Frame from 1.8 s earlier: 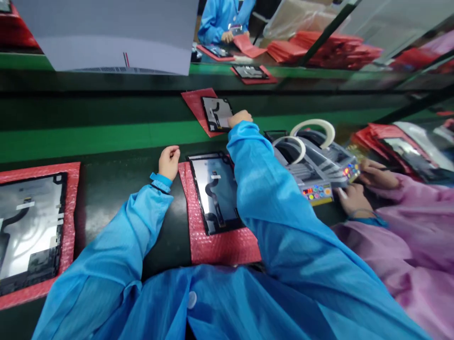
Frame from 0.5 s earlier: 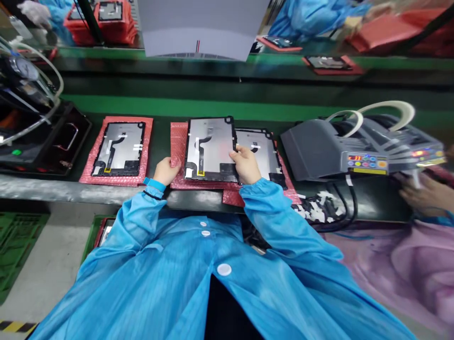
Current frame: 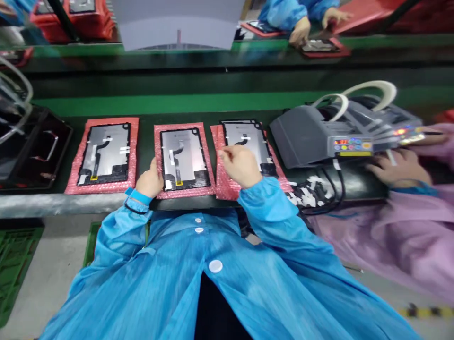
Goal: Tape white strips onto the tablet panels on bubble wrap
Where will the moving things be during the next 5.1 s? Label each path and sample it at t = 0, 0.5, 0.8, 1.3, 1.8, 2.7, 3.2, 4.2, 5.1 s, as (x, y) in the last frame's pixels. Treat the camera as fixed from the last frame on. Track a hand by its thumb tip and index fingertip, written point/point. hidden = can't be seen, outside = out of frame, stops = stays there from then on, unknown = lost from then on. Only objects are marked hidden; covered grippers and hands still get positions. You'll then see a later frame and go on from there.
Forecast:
white tape strip: hidden hidden (226, 143) (179, 144) (179, 145) (180, 143) hidden hidden hidden
white tape strip: hidden hidden hidden hidden hidden (345, 161) (372, 163) (213, 136) (209, 143)
white tape strip: hidden hidden hidden hidden hidden hidden (343, 160) (204, 153) (202, 158)
left hand: (157, 176)/(152, 160) (175, 146)/(176, 148) (177, 155)/(182, 152) (177, 158)/(182, 155) (177, 158)/(182, 154) (177, 145)/(180, 141) (189, 145)/(188, 143) (200, 152)/(195, 158) (197, 157)/(196, 160)

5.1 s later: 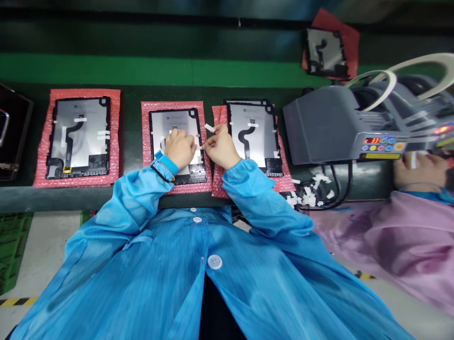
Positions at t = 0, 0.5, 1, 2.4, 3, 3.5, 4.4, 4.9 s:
white tape strip: (210, 128) (203, 137) (199, 140) (198, 142) stops
left hand: (194, 145)/(192, 148) (191, 132)/(189, 135) (194, 136)/(191, 143) (192, 147)/(192, 150) (194, 143)/(195, 146) (189, 140)/(190, 142) (187, 145)/(187, 151) (187, 147)/(186, 151)
right hand: (202, 144)/(210, 133) (203, 142)/(207, 139) (202, 139)/(203, 142) (203, 147)/(201, 149) (200, 147)/(197, 146) (201, 143)/(202, 146) (196, 146)/(198, 150) (201, 146)/(200, 151)

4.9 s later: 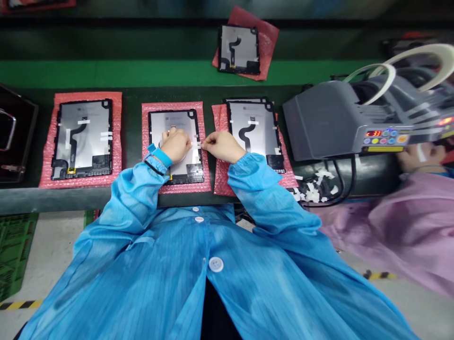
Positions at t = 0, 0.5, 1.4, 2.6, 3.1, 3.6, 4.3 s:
tablet panel on pink bubble wrap: (176, 147) (176, 147) (176, 147) (106, 125) (82, 140) (72, 135) (72, 135)
tablet panel on pink bubble wrap: (239, 49) (239, 49) (239, 49) (239, 49) (165, 34) (167, 29) (171, 137)
left hand: (189, 146)/(188, 150) (189, 145)/(188, 150) (192, 146)/(188, 145) (66, 128)/(66, 126) (55, 126)/(48, 125) (129, 109)/(133, 113) (146, 153)/(143, 145)
right hand: (202, 145)/(202, 150) (203, 146)/(200, 149) (206, 156)/(200, 149) (122, 116)/(126, 92) (190, 44)/(192, 54) (190, 65)/(183, 55) (181, 127)/(192, 135)

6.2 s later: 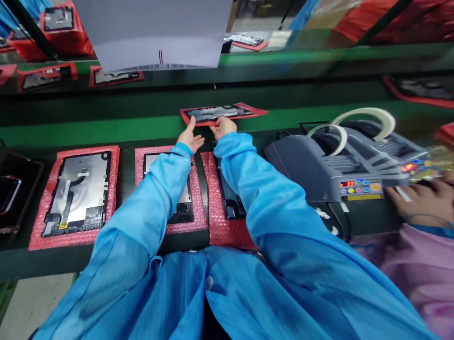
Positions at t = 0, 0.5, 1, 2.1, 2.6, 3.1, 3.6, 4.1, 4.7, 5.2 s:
tablet panel on pink bubble wrap: (219, 113) (193, 101) (170, 176) (169, 190) stops
white tape strip: hidden hidden hidden hidden hidden hidden hidden (365, 208) (382, 206) (217, 190)
white tape strip: hidden hidden hidden hidden hidden hidden hidden hidden (347, 200) (207, 207)
left hand: (195, 120)/(199, 129) (160, 102)/(162, 89) (135, 138)/(143, 135) (145, 179)/(133, 166) (161, 183)/(167, 180) (161, 182)/(167, 173) (161, 180)/(167, 175) (161, 181)/(167, 176) (173, 184)/(174, 180) (208, 201)/(202, 203)

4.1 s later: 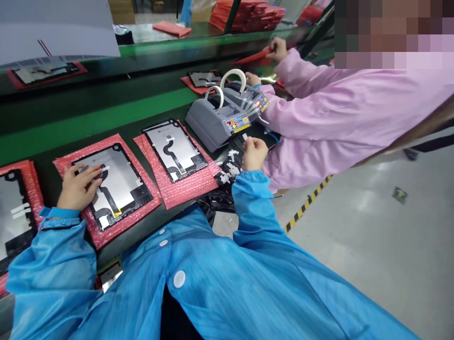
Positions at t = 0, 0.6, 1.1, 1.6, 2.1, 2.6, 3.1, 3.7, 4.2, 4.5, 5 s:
white tape strip: (245, 137) (251, 132) (145, 159) (139, 154) (140, 158) (139, 160) (132, 169) stops
white tape strip: hidden (237, 136) (143, 177) (133, 174) stops
left hand: (100, 176)/(107, 171) (109, 172)/(112, 170) (146, 173)/(145, 178) (131, 173)/(131, 179) (131, 175)/(132, 179) (127, 173)/(124, 173) (126, 169)/(125, 174) (128, 169)/(129, 174) stops
right hand: (246, 135)/(246, 141) (238, 136)/(252, 138) (141, 177)/(153, 160) (134, 171)/(140, 156) (139, 172)/(137, 159) (140, 172)/(140, 163) (129, 171)/(134, 168) (138, 168)/(138, 171) (139, 169)/(139, 171) (138, 168)/(138, 171) (135, 166)/(137, 168)

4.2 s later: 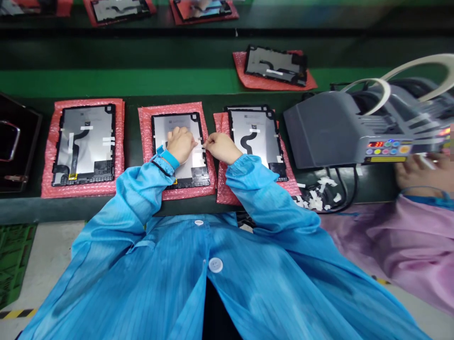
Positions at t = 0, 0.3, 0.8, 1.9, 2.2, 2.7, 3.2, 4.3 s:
tablet panel on pink bubble wrap: (180, 150) (180, 150) (180, 150) (180, 150) (180, 150) (180, 150) (180, 152) (124, 138)
left hand: (194, 143)/(192, 146) (194, 142)/(191, 145) (194, 143)/(193, 147) (195, 142)/(194, 146) (196, 144)/(194, 148) (194, 146)/(192, 141) (144, 149)/(142, 148) (86, 140)/(87, 142)
right hand: (205, 146)/(205, 148) (205, 144)/(205, 148) (204, 142)/(206, 144) (206, 144)/(207, 147) (206, 146)/(204, 150) (212, 150)/(203, 144) (207, 144)/(203, 145) (137, 116)/(140, 103)

